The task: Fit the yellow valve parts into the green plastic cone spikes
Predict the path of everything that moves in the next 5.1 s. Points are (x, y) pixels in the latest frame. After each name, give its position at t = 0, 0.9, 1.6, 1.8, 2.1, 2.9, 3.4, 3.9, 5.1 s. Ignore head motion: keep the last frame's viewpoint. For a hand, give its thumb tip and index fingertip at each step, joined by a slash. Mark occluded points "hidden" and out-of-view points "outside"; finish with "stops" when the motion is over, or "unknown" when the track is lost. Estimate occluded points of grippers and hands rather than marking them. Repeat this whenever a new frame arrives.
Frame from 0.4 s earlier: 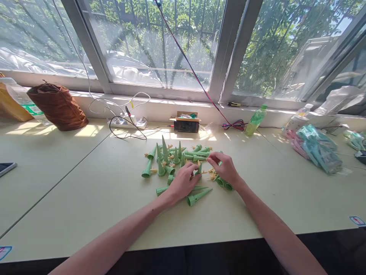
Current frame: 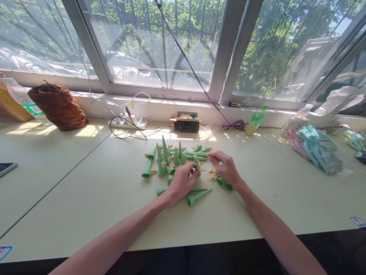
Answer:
small yellow valve: (208, 156) (204, 161) (200, 164) stops
left hand: (198, 171)/(197, 174) (197, 163)/(195, 167) (197, 164)/(197, 166) (197, 164)/(197, 165) (197, 165)/(198, 164) (196, 166)/(197, 163) (197, 167)/(198, 165) stops
right hand: (210, 158)/(206, 157) (207, 161)/(206, 163) (202, 167)/(200, 166) (203, 167)/(201, 166) (203, 167)/(202, 168) (203, 168)/(202, 167) (204, 165)/(206, 174) (202, 169)/(202, 170) (203, 166)/(207, 174)

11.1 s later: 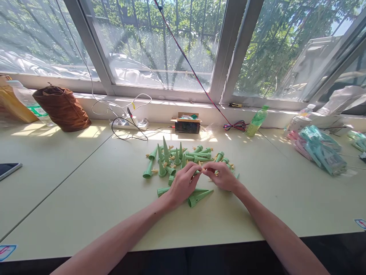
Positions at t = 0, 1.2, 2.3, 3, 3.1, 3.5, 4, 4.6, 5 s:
green plastic cone spike: (196, 172) (199, 174) (140, 153) (150, 156) (150, 156) (154, 162) stops
small yellow valve: (202, 170) (204, 171) (146, 153) (156, 155) (156, 155) hidden hidden hidden hidden
green plastic cone spike: (172, 180) (172, 180) (172, 180) (172, 180) (172, 180) (172, 180) (172, 180) (172, 180) (181, 182)
left hand: (199, 173)/(203, 172) (200, 175)/(205, 174) (149, 152)/(148, 155) (158, 155)/(157, 156) (158, 155)/(157, 157) (158, 157)/(157, 161) (153, 152)/(157, 158) (174, 178)/(176, 179) (175, 179)/(179, 180)
right hand: (203, 170)/(204, 175) (204, 170)/(208, 178) (217, 153)/(214, 153) (216, 154)/(213, 153) stops

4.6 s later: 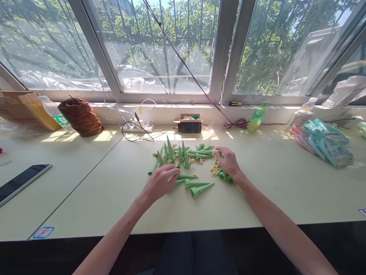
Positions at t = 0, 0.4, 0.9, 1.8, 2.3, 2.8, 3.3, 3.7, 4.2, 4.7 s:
green plastic cone spike: (184, 176) (184, 176) (184, 168) (191, 157) (191, 160) (193, 166) stops
small yellow valve: hidden hidden hidden hidden hidden (211, 166) (202, 161) (199, 156) (197, 160) (196, 162)
left hand: (178, 173)/(180, 175) (180, 175)/(183, 175) (179, 170)/(183, 169) (194, 163)/(190, 163) (196, 164)/(190, 167) (196, 163)/(190, 169) (194, 162)/(189, 168) (192, 160)/(188, 166) stops
right hand: (215, 151)/(214, 149) (215, 152)/(214, 151) (215, 152)/(214, 152) (215, 153)/(212, 152) (207, 153)/(206, 157) (211, 170)/(211, 171) (205, 163)/(207, 168) (203, 157)/(197, 155) (202, 161)/(197, 161) (200, 162)/(196, 163)

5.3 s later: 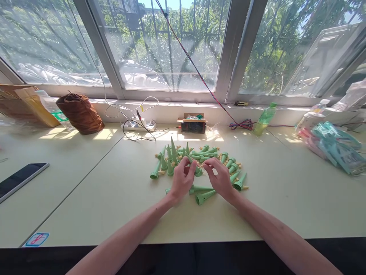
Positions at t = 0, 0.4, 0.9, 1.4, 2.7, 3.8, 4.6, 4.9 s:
left hand: (197, 162)/(195, 167) (196, 163)/(195, 167) (199, 166)/(196, 171) (200, 169)/(198, 172) (197, 165)/(196, 168) (197, 165)/(197, 165) (203, 173)/(204, 168) (204, 173)/(204, 168)
right hand: (206, 164)/(203, 168) (204, 166)/(202, 168) (204, 166)/(202, 170) (204, 165)/(204, 169) (202, 169)/(203, 177) (200, 170)/(206, 177) (205, 163)/(213, 177) (207, 163)/(212, 177)

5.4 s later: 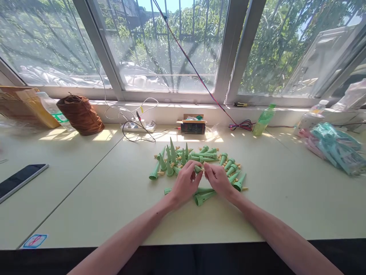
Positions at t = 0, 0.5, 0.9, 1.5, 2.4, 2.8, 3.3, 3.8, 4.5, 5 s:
right hand: (205, 164)/(209, 178) (204, 164)/(212, 178) (203, 166)/(201, 164) (201, 168)/(197, 164) (201, 168)/(200, 171) (202, 167)/(203, 173) (203, 166)/(207, 176) (204, 165)/(208, 177) stops

